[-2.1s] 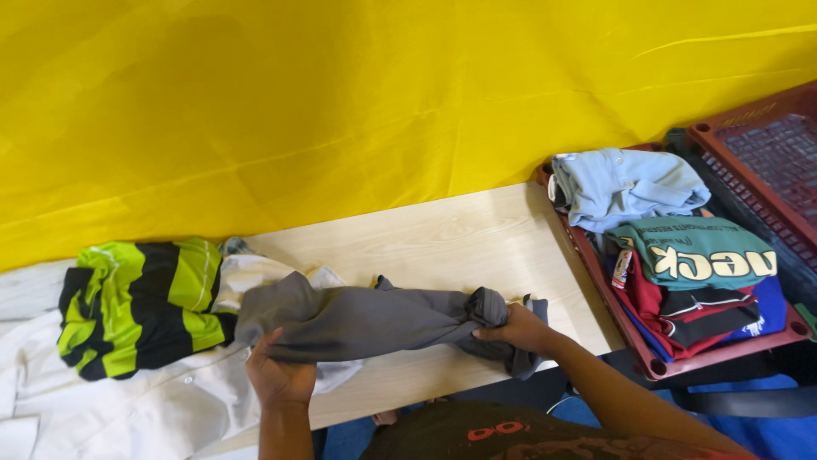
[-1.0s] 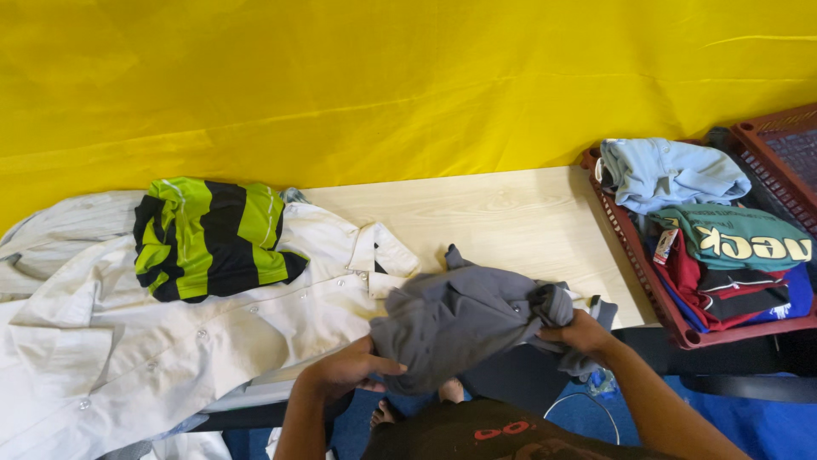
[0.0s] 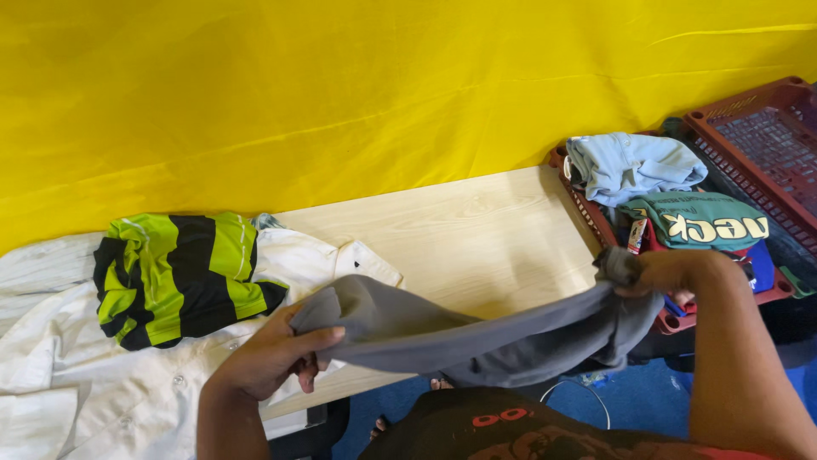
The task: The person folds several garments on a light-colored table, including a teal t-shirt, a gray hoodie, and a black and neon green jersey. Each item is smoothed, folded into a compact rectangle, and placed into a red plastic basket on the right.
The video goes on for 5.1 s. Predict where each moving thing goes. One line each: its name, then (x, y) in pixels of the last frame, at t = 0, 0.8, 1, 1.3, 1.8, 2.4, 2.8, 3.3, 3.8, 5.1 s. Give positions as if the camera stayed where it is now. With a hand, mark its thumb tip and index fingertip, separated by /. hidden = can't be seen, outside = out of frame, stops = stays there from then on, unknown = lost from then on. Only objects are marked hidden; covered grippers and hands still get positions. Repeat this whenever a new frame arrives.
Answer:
gray polo shirt: (485, 339) (438, 274) (443, 275) (445, 270) (447, 273) (450, 270) (445, 267) (449, 272) (441, 281) (454, 270)
left hand: (336, 336)/(338, 323) (319, 322)/(274, 315) (323, 325)/(299, 329) (307, 321)/(306, 321) (323, 335)/(318, 341) (324, 333)/(320, 347) (324, 334)/(315, 351) (326, 342)/(324, 358) (309, 335)/(309, 355) (324, 291)/(344, 274)
right hand: (612, 292)/(628, 282) (505, 288)/(523, 265) (505, 283)/(527, 262) (507, 263)/(525, 236) (523, 275)/(528, 260) (525, 271)/(530, 256) (523, 262)/(525, 248) (527, 266)/(527, 253) (589, 317)/(597, 322) (588, 322)/(572, 336)

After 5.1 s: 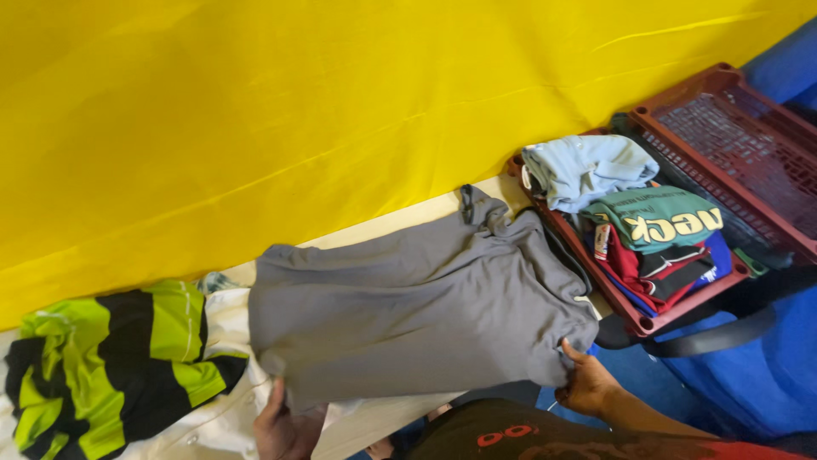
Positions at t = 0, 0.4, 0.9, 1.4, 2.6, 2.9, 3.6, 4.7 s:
gray polo shirt: (421, 313) (433, 298) (427, 292) (425, 300) (424, 279) (420, 279) (412, 288) (408, 292)
left hand: (278, 379)/(299, 350) (276, 346)/(296, 329) (305, 342)/(311, 335) (295, 391)/(281, 404) (287, 328)/(253, 319) (302, 317)/(270, 308) (253, 400)/(243, 386) (263, 350)/(232, 352)
right hand: (562, 337)/(548, 351) (578, 369)/(563, 370) (571, 361)/(567, 369) (595, 357)/(596, 362) (526, 297)/(539, 285) (517, 302)/(533, 288) (528, 308)/(547, 283) (491, 328)/(507, 284)

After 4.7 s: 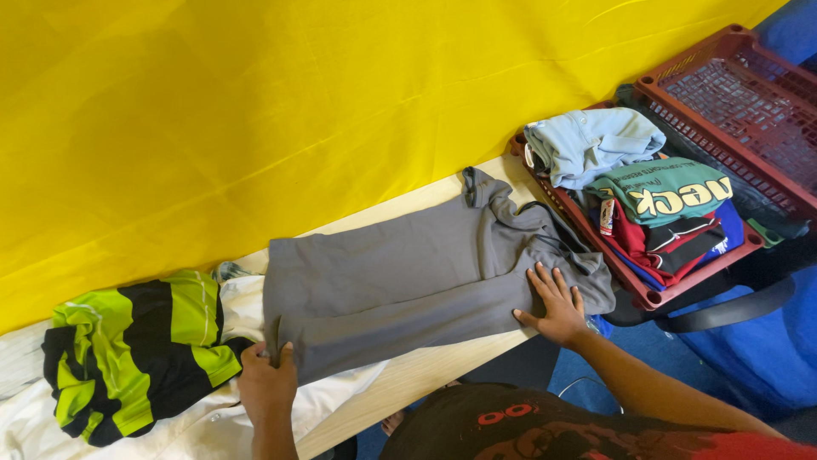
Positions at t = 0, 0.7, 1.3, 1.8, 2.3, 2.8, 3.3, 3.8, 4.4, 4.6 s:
gray polo shirt: (431, 281) (425, 312) (425, 315) (417, 311) (409, 304) (423, 322) (426, 321) (424, 326) stops
left hand: (292, 343)/(262, 345) (276, 438)/(259, 439) (270, 343)/(259, 346) (279, 296)/(239, 280) (240, 304)/(237, 302) (233, 327)/(222, 332) (254, 352)/(250, 357) (242, 372)/(235, 380) (253, 376)/(243, 396) (249, 375)/(240, 390)
right hand: (516, 315)/(531, 271) (536, 293)/(551, 284) (552, 277)/(555, 252) (456, 224)/(475, 202) (495, 197)/(501, 200) (522, 212)/(523, 207) (524, 245)/(520, 251) (545, 238)/(533, 239) (540, 267)/(546, 280) (546, 263)/(539, 273)

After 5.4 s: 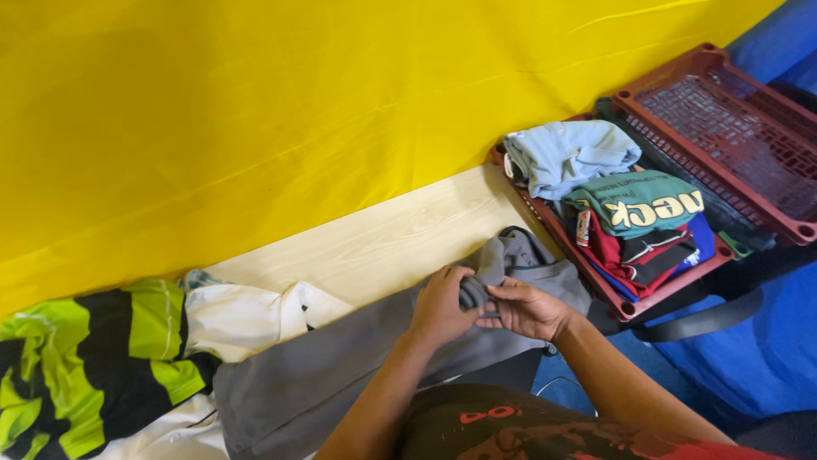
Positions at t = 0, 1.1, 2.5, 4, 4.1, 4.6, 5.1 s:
gray polo shirt: (396, 335) (392, 331) (392, 331) (426, 314) (428, 314) (398, 324) (403, 326)
left hand: (482, 312)/(468, 272) (489, 306)/(486, 296) (479, 327)/(473, 318) (532, 322)/(533, 290) (535, 307)/(533, 274) (497, 360)/(507, 332) (383, 308)/(380, 299)
right hand: (494, 286)/(479, 283) (511, 276)/(545, 260) (522, 277)/(532, 252) (584, 283)/(580, 270) (587, 272)/(584, 260) (568, 301)/(577, 296) (543, 274)/(546, 283)

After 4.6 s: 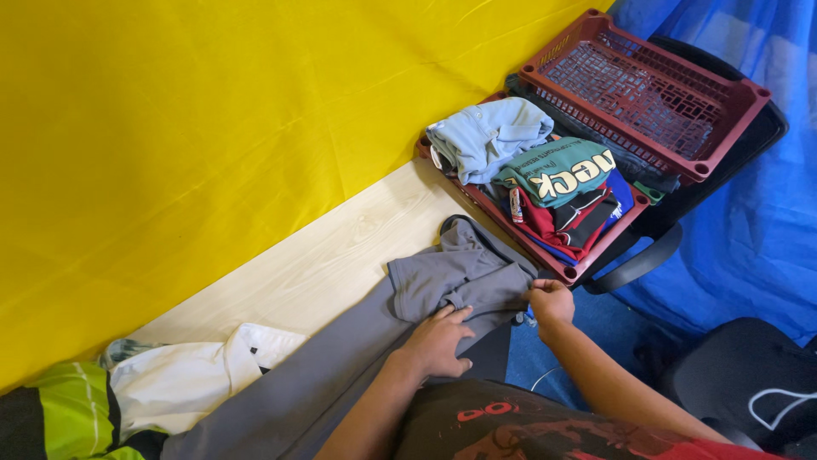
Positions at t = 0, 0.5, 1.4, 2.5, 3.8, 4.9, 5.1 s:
gray polo shirt: (364, 348) (368, 347) (337, 378) (325, 334) (348, 339) (364, 344) (360, 341)
left hand: (466, 368)/(472, 337) (344, 337)/(340, 328) outside (346, 319)/(351, 290) (384, 308)/(372, 298) (354, 351)/(315, 348) (371, 348)/(333, 352)
right hand: (526, 292)/(534, 286) (499, 270)/(502, 278) (354, 361)/(344, 326) (392, 249)/(343, 275) (402, 275)/(357, 315) (372, 330)/(355, 311) (372, 328)/(354, 309)

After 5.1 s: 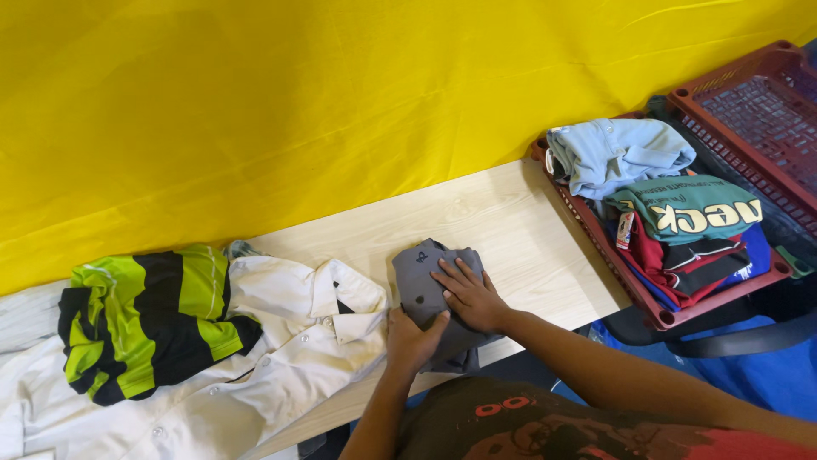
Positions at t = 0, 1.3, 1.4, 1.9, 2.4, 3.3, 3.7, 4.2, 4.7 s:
gray polo shirt: (440, 300) (524, 254) (534, 256) (569, 255) (714, 112) (686, 139) stops
left hand: (443, 313)/(406, 305) (473, 273)/(472, 273) (460, 277)/(461, 285) (451, 293)/(455, 296) (444, 299)/(447, 303) (436, 300)/(441, 301) (420, 304)/(420, 300) (370, 340)/(336, 308) (374, 345)/(333, 309)
right hand: (447, 296)/(435, 273) (534, 287)/(515, 284) (546, 283)/(527, 280) (563, 276)/(539, 269) (731, 132)/(684, 145) (540, 224)/(532, 223) (430, 271)/(449, 241) (427, 320)/(426, 266) (426, 320)/(426, 266)

